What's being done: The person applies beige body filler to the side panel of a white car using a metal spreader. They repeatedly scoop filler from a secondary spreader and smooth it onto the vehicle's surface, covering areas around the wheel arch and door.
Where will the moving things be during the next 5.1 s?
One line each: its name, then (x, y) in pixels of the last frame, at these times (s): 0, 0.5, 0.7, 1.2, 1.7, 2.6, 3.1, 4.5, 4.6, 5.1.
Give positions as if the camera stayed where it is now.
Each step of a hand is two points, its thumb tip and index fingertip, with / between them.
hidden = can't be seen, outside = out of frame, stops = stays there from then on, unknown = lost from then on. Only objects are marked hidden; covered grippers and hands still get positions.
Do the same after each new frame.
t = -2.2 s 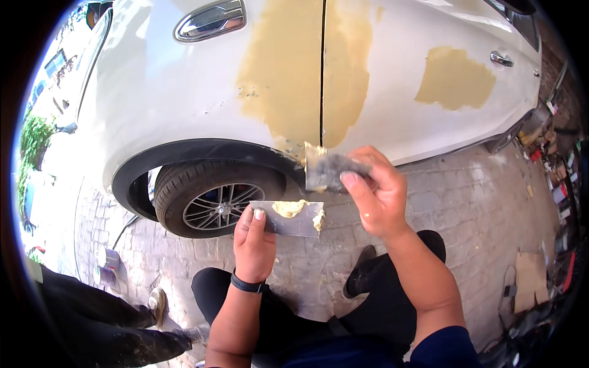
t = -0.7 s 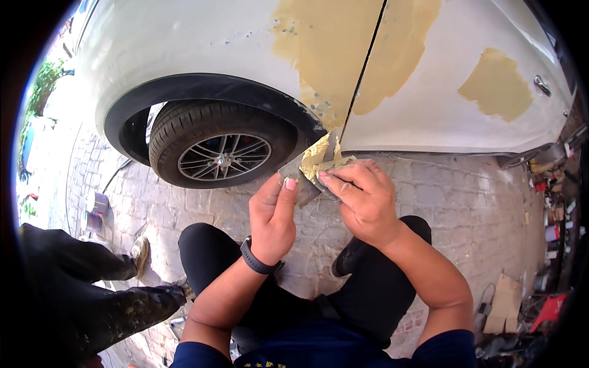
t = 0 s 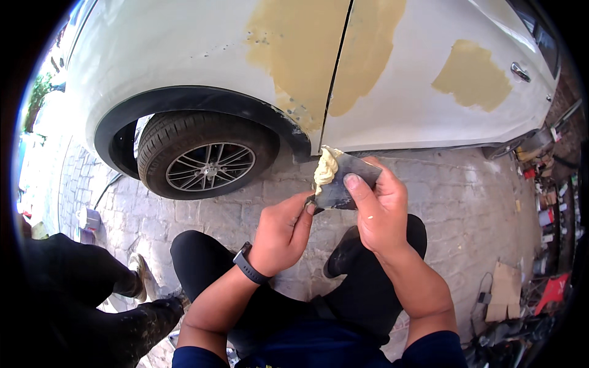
metal spreader with a mound of beige filler: (315, 198) (306, 188) (303, 174) (261, 164) (270, 183) (271, 188) (285, 189) (253, 191) (243, 203) (165, 204)
metal spreader with filler-coated edge: (344, 179) (365, 187) (352, 170) (374, 115) (354, 88) (371, 87) (396, 105) (325, 193) (297, 201) (251, 164)
left hand: (308, 205)/(316, 193) (277, 183)/(290, 181) (280, 181)/(292, 180) (233, 170)/(246, 172) (235, 189)/(246, 179) (237, 192)/(250, 181) (258, 193)/(271, 185) (224, 212)/(243, 196) (221, 226)/(240, 212) (155, 225)/(167, 219)
right hand: (354, 180)/(350, 165) (381, 186)/(372, 171) (365, 184)/(353, 170) (372, 136)/(355, 127) (358, 113)/(342, 110) (373, 111)/(357, 106) (398, 110)/(397, 93) (340, 211)/(331, 192) (311, 224)/(291, 209) (252, 170)/(244, 150)

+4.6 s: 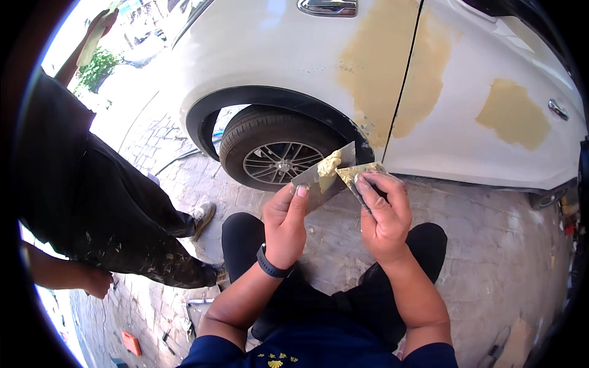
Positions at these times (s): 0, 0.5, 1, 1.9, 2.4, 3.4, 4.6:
metal spreader with a mound of beige filler: (323, 177) (253, 171) (272, 181) (257, 178) (259, 178) (257, 185) (249, 190)
metal spreader with filler-coated edge: (361, 181) (334, 152) (344, 73) (303, 70) (358, 75) (325, 70) (270, 148)
left hand: (303, 188)/(318, 184) (239, 185)/(250, 183) (260, 184)/(267, 189) (244, 182)/(251, 188) (245, 182)/(251, 190) (243, 189)/(247, 199) (224, 179)/(237, 179)
right hand: (366, 204)/(357, 182) (334, 156)/(331, 143) (336, 81)/(343, 66) (304, 82)/(309, 64) (351, 79)/(359, 66) (319, 80)/(329, 63) (278, 147)/(275, 131)

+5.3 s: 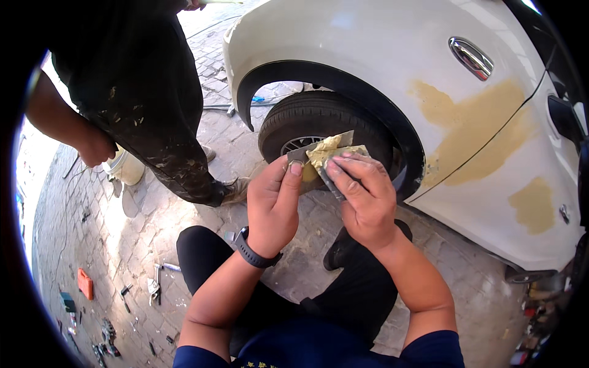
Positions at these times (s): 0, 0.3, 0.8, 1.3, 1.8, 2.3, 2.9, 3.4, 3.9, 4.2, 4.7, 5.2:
metal spreader with a mound of beige filler: (318, 158) (280, 132) (309, 151) (323, 145) (328, 151) (330, 150) (324, 140) (334, 142) (347, 151) (341, 152) (334, 146) (338, 146)
metal spreader with filler-coated edge: (339, 167) (354, 167) (323, 44) (346, 52) (419, 97) (349, 155) (303, 51) (320, 53) (394, 63) (418, 88) (296, 51) (351, 50)
left hand: (296, 163)/(306, 164) (253, 143)/(264, 141) (294, 154)/(299, 153) (308, 148)/(314, 144) (313, 153)/(322, 148) (316, 155)/(329, 149) (309, 141)/(319, 138) (317, 143)/(327, 139) (330, 150)/(339, 148) (324, 150)/(334, 149) (319, 143)/(330, 139) (323, 144)/(333, 140)
right hand: (344, 185)/(330, 167) (363, 172)/(349, 160) (333, 47)/(321, 50) (362, 56)/(347, 61) (428, 109)/(413, 105) (358, 168)/(342, 159) (311, 44)/(299, 51) (328, 52)/(323, 53) (406, 78)/(392, 78) (425, 96)/(408, 94) (302, 46)/(299, 49) (364, 55)/(348, 61)

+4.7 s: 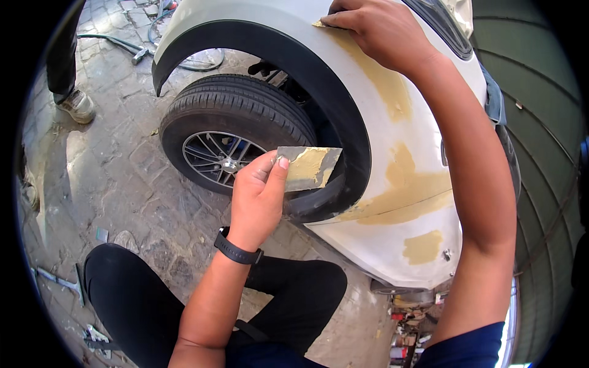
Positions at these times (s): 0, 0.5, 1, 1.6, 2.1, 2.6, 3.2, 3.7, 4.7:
metal spreader with a mound of beige filler: (306, 168) (305, 167) (295, 172) (305, 166) (306, 176) (302, 175) (296, 168) (270, 145) (269, 144)
metal spreader with filler-coated edge: (329, 23) (384, 68) (412, 132) (334, 23) (397, 103) (399, 158) (317, 175) (334, 23) (376, 51)
left hand: (289, 159)/(298, 155) (286, 159)/(295, 156) (273, 163)/(283, 161) (284, 158)/(293, 153) (286, 166)/(294, 164) (278, 165)/(289, 160) (275, 166)/(290, 156) (250, 136)/(262, 132) (249, 136)/(263, 133)
right hand: (346, 25)/(333, 23) (392, 82)/(371, 76) (409, 147)/(397, 137) (351, 27)/(341, 26) (401, 117)/(386, 110) (410, 169)/(400, 155) (324, 188)/(312, 169) (346, 34)/(318, 31) (365, 73)/(344, 66)

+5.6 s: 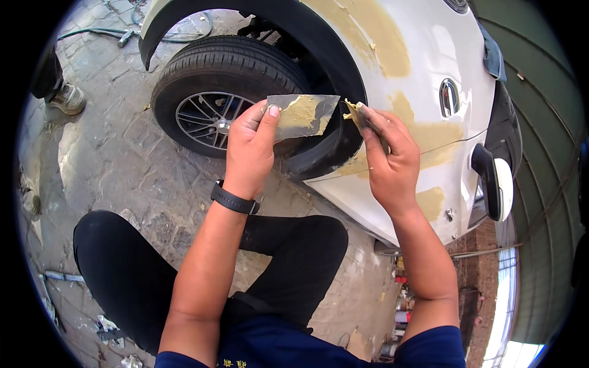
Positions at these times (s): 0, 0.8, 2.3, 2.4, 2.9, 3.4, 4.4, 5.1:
metal spreader with a mound of beige filler: (301, 116) (272, 113) (271, 116) (271, 116) (268, 105) (271, 105) (321, 183) (243, 134)
metal spreader with filler-coated edge: (363, 120) outside (404, 109) (403, 104) outside (378, 7) (370, 168) (321, 188)
left hand: (277, 107)/(289, 102) (253, 105)/(262, 103) (250, 108)/(262, 105) (250, 107)/(262, 106) (247, 98)/(258, 97) (249, 98)/(262, 95) (299, 159)/(306, 163) (200, 108)/(227, 106)
right hand: (370, 131)/(363, 110) (364, 14)/(336, 0) (393, 119)/(381, 103) (402, 116)/(387, 99) outside (356, 27)/(341, 21) (372, 181)/(370, 157) (338, 187)/(327, 175)

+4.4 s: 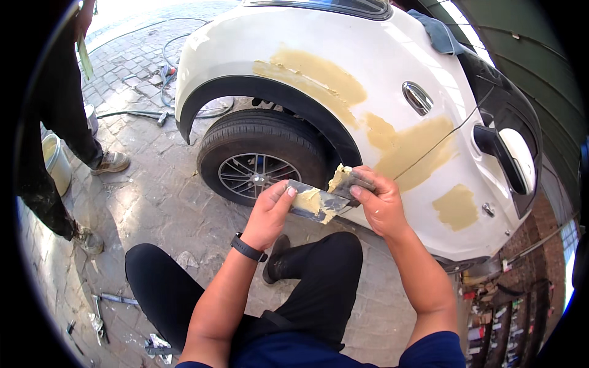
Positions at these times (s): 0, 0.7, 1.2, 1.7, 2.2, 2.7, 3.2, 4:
metal spreader with a mound of beige filler: (315, 202) (246, 178) (255, 181) (274, 172) (307, 197) (255, 160) (264, 165) (227, 178)
metal spreader with filler-coated edge: (347, 182) (318, 207) (277, 56) (332, 77) (336, 181) (284, 45) (346, 89) (369, 120)
left hand: (293, 188)/(301, 190) (218, 167)/(234, 163) (229, 174)/(242, 171) (250, 163)/(263, 161) (285, 180)/(296, 182) (225, 155)/(236, 148) (236, 157)/(248, 154) (201, 175)/(209, 171)
right hand: (352, 192)/(344, 174) (331, 204)/(322, 197) (288, 53)/(278, 55) (334, 96)/(327, 97) (352, 189)/(337, 176) (302, 45)/(292, 45) (349, 103)/(337, 100) (366, 126)/(359, 116)

